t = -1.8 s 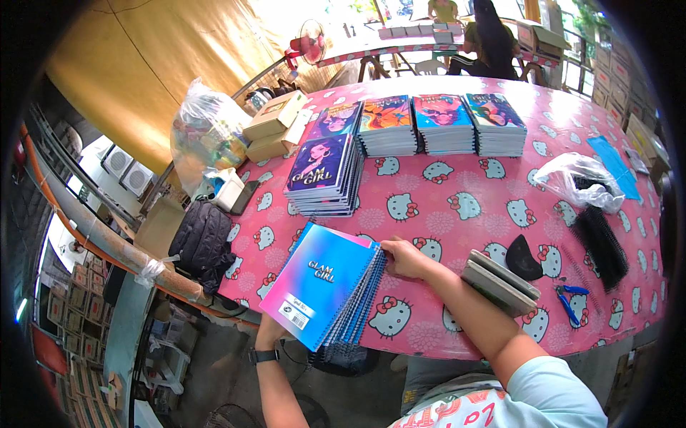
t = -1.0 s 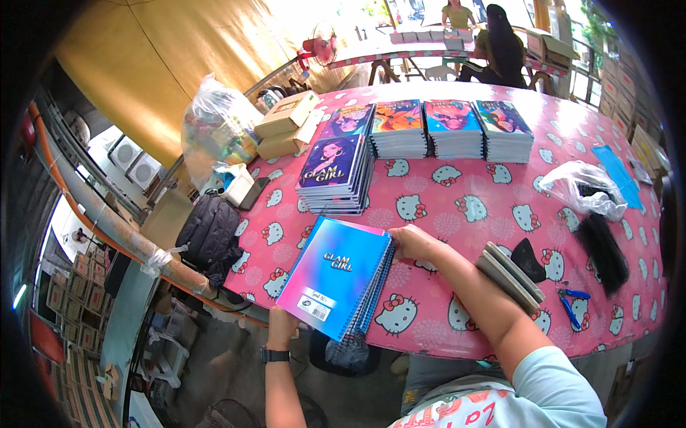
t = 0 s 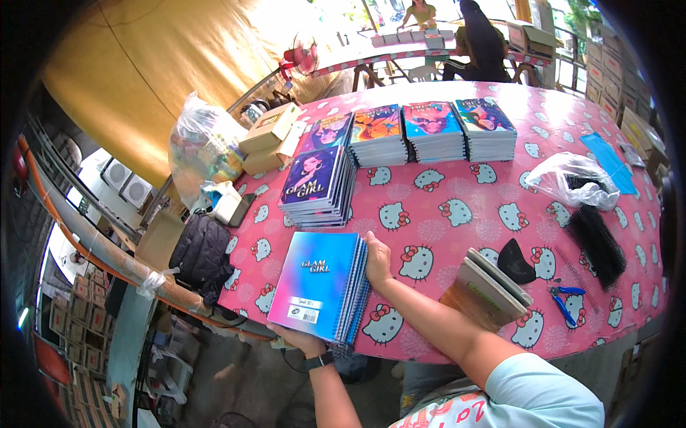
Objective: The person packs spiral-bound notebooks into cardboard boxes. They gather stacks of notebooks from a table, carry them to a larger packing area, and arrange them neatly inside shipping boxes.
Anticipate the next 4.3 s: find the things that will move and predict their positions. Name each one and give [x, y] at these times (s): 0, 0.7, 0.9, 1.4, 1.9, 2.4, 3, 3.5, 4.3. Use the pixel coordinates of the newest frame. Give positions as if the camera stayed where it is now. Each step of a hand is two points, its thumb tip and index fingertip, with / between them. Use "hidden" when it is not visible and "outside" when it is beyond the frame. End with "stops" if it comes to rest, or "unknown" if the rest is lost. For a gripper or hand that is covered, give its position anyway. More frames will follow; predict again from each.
left hand: [266, 324]/[283, 296] [258, 317]/[275, 293] [255, 316]/[271, 294] [254, 319]/[269, 299] [252, 319]/[268, 301] [266, 315]/[274, 302] [314, 198]/[321, 193] [437, 153]/[435, 149] [469, 144]/[466, 142]
right hand: [368, 232]/[358, 240] [475, 342]/[464, 340] [516, 351]/[505, 347] [557, 336]/[557, 339] [554, 333]/[555, 336] [556, 328]/[556, 332] [520, 346]/[523, 347] stops

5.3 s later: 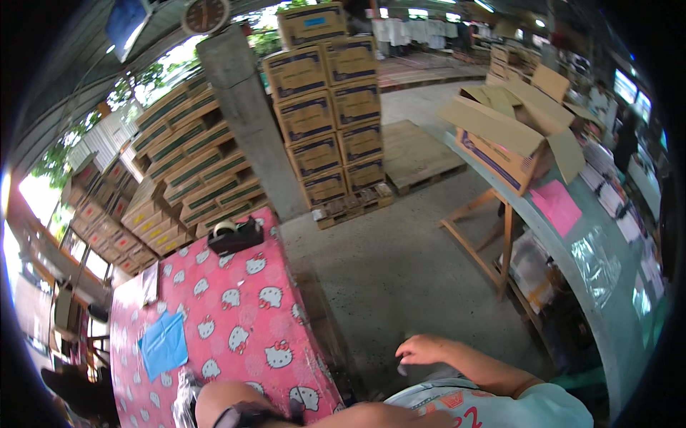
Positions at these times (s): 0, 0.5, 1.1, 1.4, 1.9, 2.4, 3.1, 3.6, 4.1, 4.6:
large cardboard box with flaps: [512, 134] [512, 134] [510, 137] [505, 149] [512, 138] [521, 147] stops
left hand: outside [503, 108]/[505, 100] [453, 97]/[457, 81] [441, 117]/[439, 112] [524, 126]/[530, 126] [532, 171]/[529, 176] [533, 155]/[535, 160] [532, 152]/[537, 154] [532, 162]/[539, 166] [532, 145]/[541, 156]
right hand: [401, 362]/[397, 356] [552, 195]/[552, 189] [526, 171]/[532, 153] [527, 174]/[531, 159] [526, 162]/[528, 152] [528, 154]/[524, 147] [529, 152]/[533, 145] stops

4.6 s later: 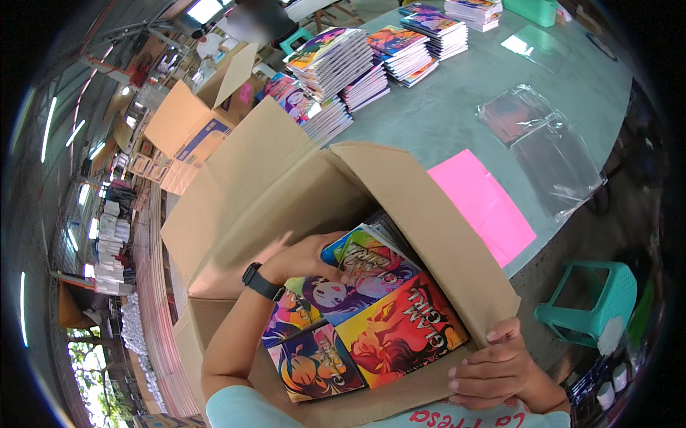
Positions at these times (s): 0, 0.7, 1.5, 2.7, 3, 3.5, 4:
bundle of green and purple notebooks: [358, 275] [354, 269] [558, 306] [560, 389] [562, 382] [491, 374] [538, 427]
bundle of green and purple notebooks: hidden hidden [338, 311] [363, 253] [353, 260] [297, 347] [446, 425]
left hand: [349, 283]/[360, 244] [344, 259]/[345, 233] [441, 206]/[429, 132] [360, 246]/[346, 234] [333, 236]/[329, 225] [217, 305]/[238, 256] [384, 414]/[393, 362]
right hand: [460, 391]/[454, 386] [455, 392]/[450, 382] [599, 341]/[577, 269] [567, 422]/[577, 376] [574, 414]/[585, 361] [535, 385]/[508, 343] outside/[570, 326]

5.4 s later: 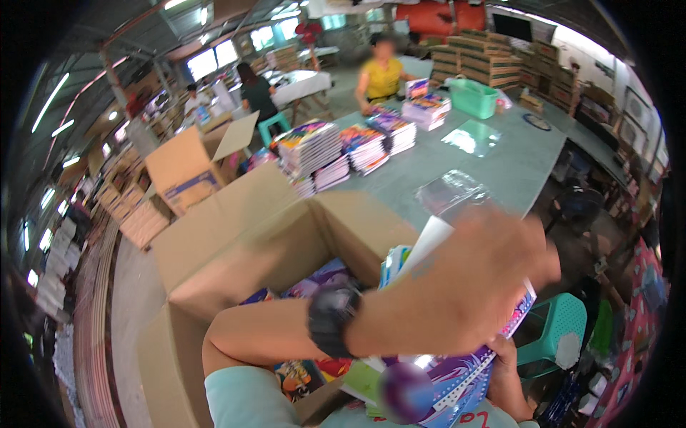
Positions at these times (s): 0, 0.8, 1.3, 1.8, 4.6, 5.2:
bundle of green and purple notebooks: [445, 369] [400, 326] [422, 332] [453, 308] hidden hidden
bundle of green and purple notebooks: [456, 362] [454, 334] [475, 338] [486, 335] hidden hidden
bundle of green and purple notebooks: [322, 280] [322, 280] [313, 299] [314, 294] hidden hidden
left hand: [493, 307]/[522, 254] [319, 276]/[315, 272] [324, 297]/[314, 282] [314, 285]/[305, 290] unknown
right hand: [484, 325]/[467, 302] [507, 331]/[495, 312] [513, 361]/[506, 346] [510, 353]/[492, 323] unknown

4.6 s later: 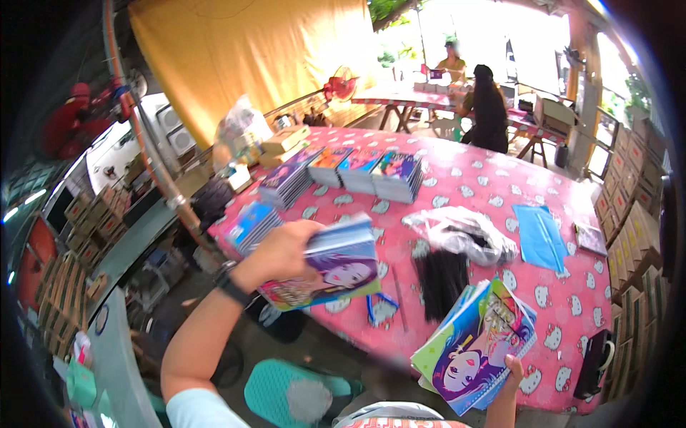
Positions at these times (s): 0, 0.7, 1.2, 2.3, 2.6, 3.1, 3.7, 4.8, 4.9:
bundle of green and purple notebooks: [463, 342] [451, 273] [396, 243] [323, 262] [363, 209] [379, 220] [357, 234] hidden hidden
bundle of green and purple notebooks: [480, 349] [466, 281] [398, 232] [328, 270] [362, 194] [379, 205] [356, 227] hidden hidden
bundle of green and purple notebooks: [322, 267] [391, 235] [379, 228] [379, 228] [379, 228] [379, 228] [379, 228] hidden hidden
left hand: [314, 276]/[321, 230] [386, 228]/[402, 222] [379, 216]/[400, 227] [335, 307]/[324, 293] [364, 227]/[364, 226] [380, 207]/[380, 233] [291, 326]/[290, 318] unknown
right hand: [509, 353]/[495, 334] [489, 296]/[485, 290] [440, 261]/[442, 252] [355, 307]/[353, 276] [417, 208]/[421, 195] [480, 263]/[471, 263] [355, 328]/[350, 330] unknown

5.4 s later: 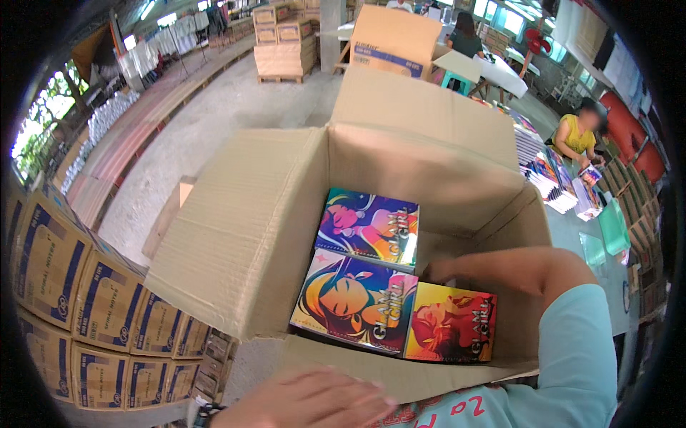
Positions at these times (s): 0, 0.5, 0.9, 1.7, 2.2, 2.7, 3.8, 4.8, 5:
bundle of red and yellow notebooks: [451, 323] [451, 323] [451, 323] [473, 330] [489, 332] [489, 333] [478, 323] [428, 324] [425, 321]
bundle of red and yellow notebooks: hidden hidden hidden [441, 308] [441, 312] [442, 312] [451, 301] [502, 213] [598, 232]
left hand: outside/[389, 402] [361, 349]/[377, 308] [420, 350]/[426, 296] [444, 359]/[445, 321] [443, 365]/[451, 323] [442, 364]/[451, 323] [445, 353]/[447, 305] [421, 311]/[413, 304] [419, 311]/[414, 309]
right hand: [426, 286]/[426, 284] [415, 302]/[413, 296] [413, 292]/[417, 297] [424, 306]/[420, 318] [429, 307]/[419, 313] [431, 308]/[420, 313] [440, 311]/[421, 318] [513, 226]/[521, 182] [648, 264]/[641, 239]

